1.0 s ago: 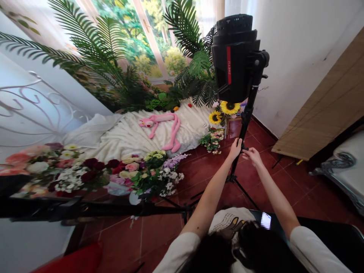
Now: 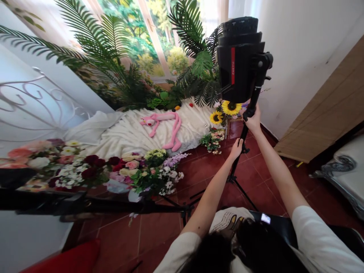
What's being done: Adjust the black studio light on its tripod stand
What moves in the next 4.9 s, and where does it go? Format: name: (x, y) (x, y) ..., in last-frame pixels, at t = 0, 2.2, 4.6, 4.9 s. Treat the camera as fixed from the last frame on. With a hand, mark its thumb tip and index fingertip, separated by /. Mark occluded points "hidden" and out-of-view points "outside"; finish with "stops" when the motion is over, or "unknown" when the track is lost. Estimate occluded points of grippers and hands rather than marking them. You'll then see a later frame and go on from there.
black studio light with red stripe on tripod stand: (240, 68) (232, 106) (235, 104) (235, 104)
right hand: (238, 111)/(245, 100) (245, 151)/(245, 149) (244, 150)/(246, 156) (245, 148)/(249, 157)

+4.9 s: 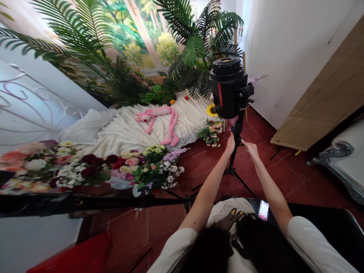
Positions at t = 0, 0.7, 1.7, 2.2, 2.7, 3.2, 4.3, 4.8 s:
black studio light with red stripe on tripod stand: (229, 93) (217, 108) stops
left hand: (233, 131)/(239, 136) (197, 177)/(201, 178) (144, 195)/(141, 194) (136, 201)/(137, 195) (135, 200)/(140, 194) stops
right hand: (242, 139)/(246, 147) (223, 152)/(225, 157) (135, 188)/(151, 180) (140, 193)/(148, 186) (126, 198)/(132, 194) (140, 188)/(147, 192) (139, 189)/(146, 188) (142, 187)/(144, 189)

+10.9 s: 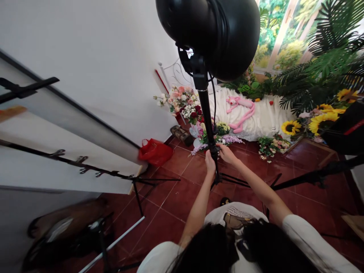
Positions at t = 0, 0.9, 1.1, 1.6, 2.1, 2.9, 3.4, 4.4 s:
black studio light with red stripe on tripod stand: (347, 133) (347, 133) (347, 133) (347, 133) (347, 133) (347, 133) (347, 133) outside
black dome reflector lamp on tripod stand: (207, 42) (206, 37) (207, 39) (204, 39) (205, 40) (206, 38) (203, 35) (202, 120)
right hand: (218, 149)/(214, 146) (214, 142)/(216, 145) stops

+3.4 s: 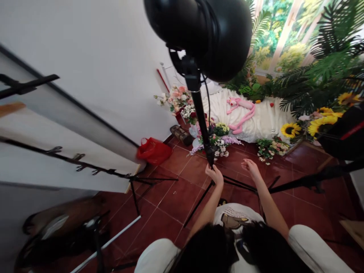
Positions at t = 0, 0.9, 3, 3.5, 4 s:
black studio light with red stripe on tripod stand: (345, 138) outside outside outside outside
black dome reflector lamp on tripod stand: (199, 36) (197, 125) stops
left hand: (214, 165)/(210, 163) (316, 163)/(325, 177) unknown
right hand: (243, 160)/(244, 160) (319, 192)/(317, 192) (315, 176)/(338, 173) (318, 165)/(328, 167) (346, 151)/(363, 150)

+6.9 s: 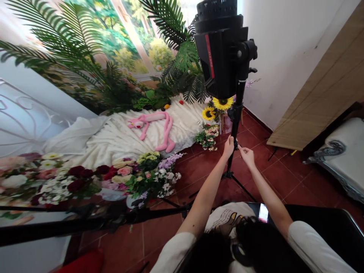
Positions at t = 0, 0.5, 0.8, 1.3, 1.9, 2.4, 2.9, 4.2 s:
black dome reflector lamp on tripod stand: (34, 231) (34, 231) (34, 231) (34, 231) (34, 231) outside outside outside
left hand: (232, 136)/(235, 140) (232, 137)/(235, 140) (232, 136)/(235, 140) (213, 168)/(216, 168) (136, 225)/(136, 226) (137, 210)/(136, 209) (138, 210)/(135, 209) (135, 213)/(133, 210)
right hand: (238, 145)/(239, 152) (240, 143)/(239, 152) (239, 143)/(237, 152) (222, 152)/(223, 159) (166, 185)/(173, 188) (135, 203)/(143, 203) (137, 200)/(138, 204) (129, 202)/(148, 203)

